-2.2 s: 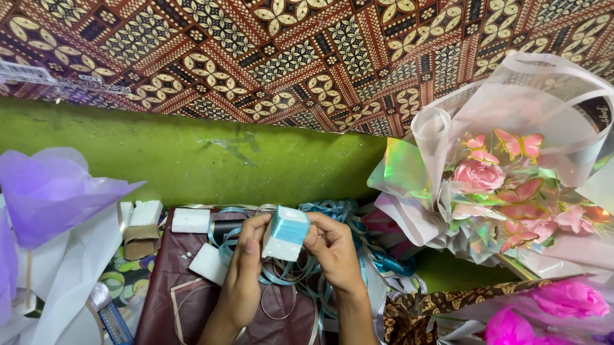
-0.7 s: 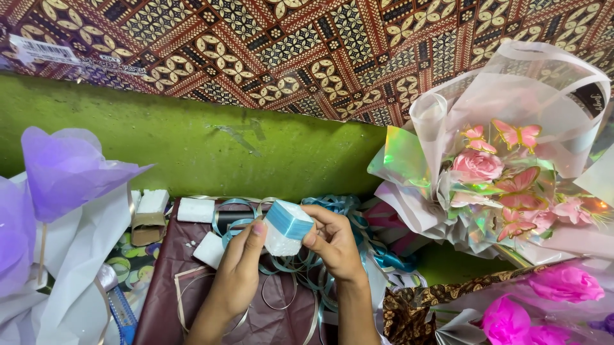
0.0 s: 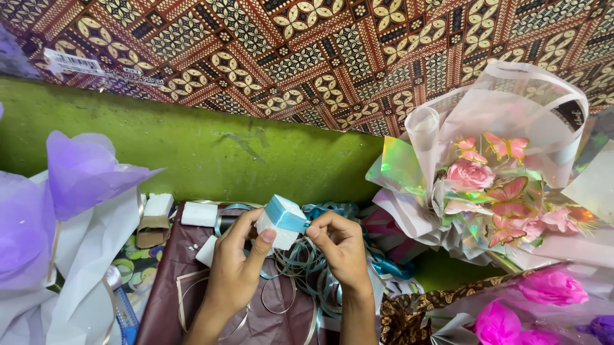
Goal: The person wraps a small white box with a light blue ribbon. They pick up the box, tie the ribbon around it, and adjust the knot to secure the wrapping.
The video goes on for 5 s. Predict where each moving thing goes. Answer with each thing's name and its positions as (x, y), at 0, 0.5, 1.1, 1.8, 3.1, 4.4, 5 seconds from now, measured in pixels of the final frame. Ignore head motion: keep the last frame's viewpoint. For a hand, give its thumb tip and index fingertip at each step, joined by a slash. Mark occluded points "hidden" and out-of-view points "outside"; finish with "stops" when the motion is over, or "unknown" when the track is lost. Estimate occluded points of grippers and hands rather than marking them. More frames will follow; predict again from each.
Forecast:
white foam block wrapped in blue: (281, 221) (280, 219) (287, 227) (280, 225) (268, 217) (277, 218) (289, 225)
left hand: (271, 230)/(274, 212) (267, 227)/(279, 215) (262, 223)/(288, 225) (267, 231)/(272, 221) (261, 225)/(274, 224) (273, 230)/(271, 217) (278, 236)/(284, 222)
right hand: (308, 227)/(310, 238) (304, 228)/(306, 237) (303, 235)/(285, 225) (295, 232)/(285, 228) (308, 230)/(307, 239) (305, 229)/(305, 240) (305, 238)/(289, 228)

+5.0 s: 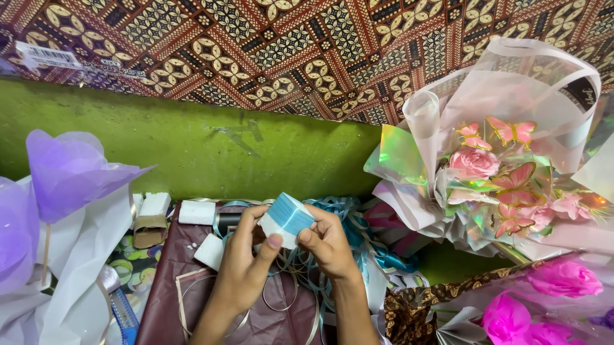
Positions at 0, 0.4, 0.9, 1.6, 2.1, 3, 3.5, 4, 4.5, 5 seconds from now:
white foam block wrapped in blue: (285, 219) (268, 211) (281, 223) (283, 224) (272, 210) stops
light blue ribbon: (301, 231) (291, 226) (296, 238) (295, 238) (293, 227) (298, 230) (297, 231) (290, 229) stops
left hand: (274, 232)/(281, 217) (257, 220)/(262, 222) (251, 217)/(290, 231) (254, 218)/(283, 244) (270, 229)/(255, 218) (267, 226)/(257, 217) (272, 227)/(251, 214) (263, 222)/(250, 218) (266, 223)/(251, 220) (257, 224)/(255, 227)
right hand: (301, 233)/(286, 223) (294, 225)/(295, 225) (294, 239)/(279, 213) (292, 239)/(285, 232) (295, 227)/(298, 233) (305, 228)/(310, 240) (307, 233)/(312, 246) (297, 232)/(302, 245) (293, 241)/(300, 255) (291, 233)/(297, 247)

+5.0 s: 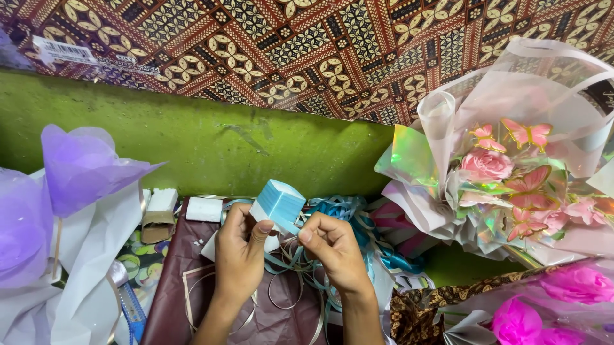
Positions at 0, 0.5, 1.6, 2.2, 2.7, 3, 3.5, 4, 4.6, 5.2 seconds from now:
white foam block wrapped in blue: (277, 206) (295, 225) (271, 205) (284, 219) (294, 217) (272, 204) (276, 207) (293, 224) (287, 215) (289, 214)
light blue ribbon: (295, 230) (305, 241) (300, 233) (300, 232) (306, 233) (300, 225) (303, 229) (310, 239) (297, 231) (302, 230)
left hand: (265, 221)/(262, 224) (263, 221)/(288, 235) (255, 217)/(263, 223) (255, 218)/(291, 236) (288, 231)/(286, 217) (257, 216)/(268, 212) (257, 214)/(275, 221) (261, 219)/(307, 239) (267, 218)/(280, 211) (291, 232)/(279, 213)
right hand: (300, 231)/(305, 245) (305, 239)/(292, 208) (311, 236)/(315, 245) (304, 232)/(301, 217) (307, 232)/(295, 213) (309, 225)/(311, 236) (314, 229)/(317, 238) (310, 238)/(292, 219) (299, 229)/(298, 229) (302, 226)/(298, 223)

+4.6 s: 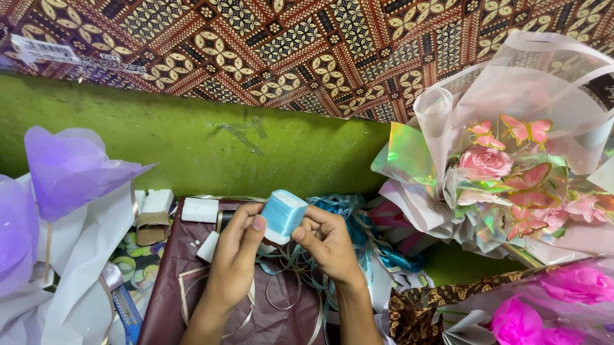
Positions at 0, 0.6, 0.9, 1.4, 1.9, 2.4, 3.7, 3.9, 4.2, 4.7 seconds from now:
white foam block wrapped in blue: (282, 217) (283, 215) (273, 205) (280, 211) (296, 224) (284, 215) (286, 215) (291, 218) (286, 211) (290, 216)
light blue ribbon: (293, 232) (298, 231) (297, 226) (299, 229) (308, 238) (299, 234) (298, 234) (302, 234) (296, 230) (301, 235)
left hand: (261, 219)/(275, 212) (285, 234)/(274, 214) (274, 226)/(261, 215) (276, 229)/(268, 224) (278, 227)/(299, 235) (268, 225)/(281, 233) (261, 218)/(287, 230) (262, 218)/(296, 234) (283, 228)/(278, 219) (261, 218)/(294, 238)
right hand: (294, 231)/(294, 230) (297, 228)/(293, 224) (302, 226)/(306, 236) (302, 229)/(307, 238) (308, 236)/(291, 218) (299, 234)/(290, 212) (299, 232)/(289, 211) (302, 233)/(286, 220) (297, 228)/(288, 214) (299, 233)/(291, 226)

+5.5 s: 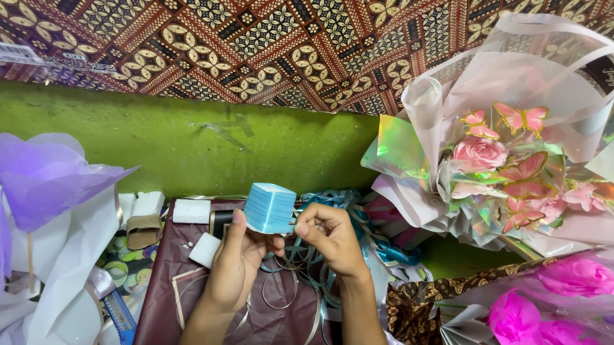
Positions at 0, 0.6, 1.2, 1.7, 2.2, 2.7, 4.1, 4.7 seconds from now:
white foam block wrapped in blue: (270, 208) (281, 216) (267, 214) (275, 219) (270, 210) (256, 201) (260, 205) (279, 217)
light blue ribbon: (293, 229) (298, 233) (287, 230) (290, 235) (281, 228) (281, 223) (280, 223) (291, 232)
left hand: (236, 213)/(278, 215) (249, 216)/(281, 228) (240, 211)/(264, 216) (250, 214)/(266, 207) (258, 218)/(262, 202) (247, 210)/(262, 197) (256, 214)/(259, 206) (254, 215)/(287, 223)
right hand: (296, 226)/(301, 234) (299, 232)/(279, 220) (286, 228)/(285, 222) (289, 235)/(269, 210) (280, 227)/(273, 214) (290, 223)/(294, 230) (281, 222)/(286, 226) (289, 229)/(282, 199)

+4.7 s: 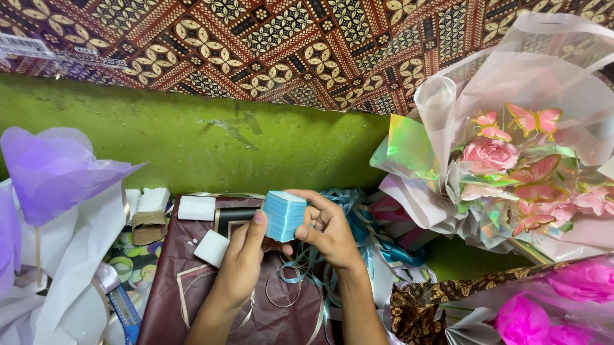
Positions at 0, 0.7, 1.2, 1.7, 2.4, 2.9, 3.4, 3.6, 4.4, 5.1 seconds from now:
white foam block wrapped in blue: (284, 216) (270, 209) (273, 216) (277, 223) (271, 221) (282, 229) (270, 222) (267, 221) (280, 228) (269, 226)
light blue ribbon: (296, 231) (289, 228) (292, 231) (293, 241) (294, 237) (304, 242) (292, 239) stops
left hand: (260, 213)/(292, 222) (263, 214)/(268, 213) (250, 213)/(265, 234) (248, 214)/(270, 220) (249, 220)/(275, 221) (252, 223)/(272, 212) (263, 226)/(268, 214) (261, 225)/(267, 211) (254, 217)/(286, 200) (253, 222)/(272, 195)
right hand: (294, 228)/(287, 198) (289, 225)/(290, 216) (292, 227)/(294, 221) (292, 240)/(277, 220) (295, 234)/(289, 216) (303, 239)/(296, 216) (290, 235)/(293, 230) (293, 233)/(298, 236) (292, 242)/(288, 228) (302, 233)/(309, 236)

